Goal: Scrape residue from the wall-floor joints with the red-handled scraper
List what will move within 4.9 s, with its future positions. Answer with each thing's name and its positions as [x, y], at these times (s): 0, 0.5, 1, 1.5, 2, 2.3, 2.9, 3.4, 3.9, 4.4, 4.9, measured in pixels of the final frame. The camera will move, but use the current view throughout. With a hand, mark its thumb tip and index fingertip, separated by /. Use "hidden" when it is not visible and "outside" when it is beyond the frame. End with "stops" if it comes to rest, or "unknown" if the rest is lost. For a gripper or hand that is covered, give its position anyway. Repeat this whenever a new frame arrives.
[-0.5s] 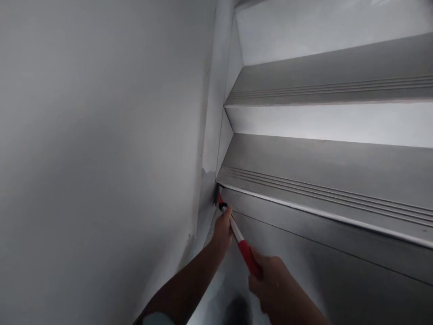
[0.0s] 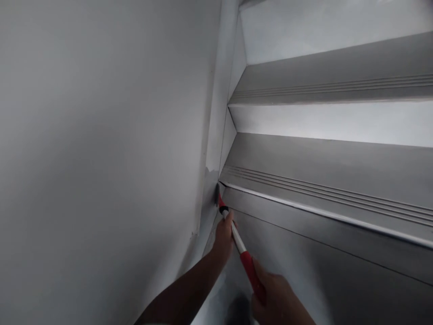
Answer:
red-handled scraper: [241, 247] [239, 248] [242, 246] [241, 245] [241, 247] [241, 245] [244, 249] [255, 240] [252, 244] [260, 226] [252, 247]
left hand: [233, 211]/[234, 222] [232, 212]/[233, 222] [234, 211]/[233, 220] [234, 212]/[234, 222] [234, 212]/[234, 222] [234, 211]/[234, 220] [237, 214]/[236, 223] [235, 204]/[234, 213] [234, 205]/[235, 215] [238, 200]/[238, 210] [233, 210]/[234, 222]
right hand: [262, 296]/[246, 264] [258, 299]/[245, 271] [260, 294]/[248, 259] [259, 295]/[247, 262] [256, 293]/[245, 261] [256, 294]/[245, 258] [259, 293]/[247, 262] [264, 263]/[257, 263] [261, 256]/[256, 255] [266, 237]/[260, 237] [265, 269]/[258, 267]

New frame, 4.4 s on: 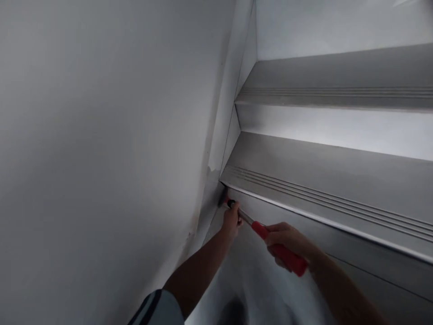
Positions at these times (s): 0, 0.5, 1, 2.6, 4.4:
red-handled scraper: [261, 231] [252, 253] [250, 258] [236, 274] [241, 266]
left hand: [238, 202]/[238, 212] [233, 213]/[233, 225] [231, 221]/[232, 232] [224, 233]/[227, 244] [227, 226]/[230, 239]
right hand: [269, 245]/[263, 244] [267, 279]/[259, 276] [269, 299]/[257, 293] outside/[243, 285] [259, 300]/[249, 297]

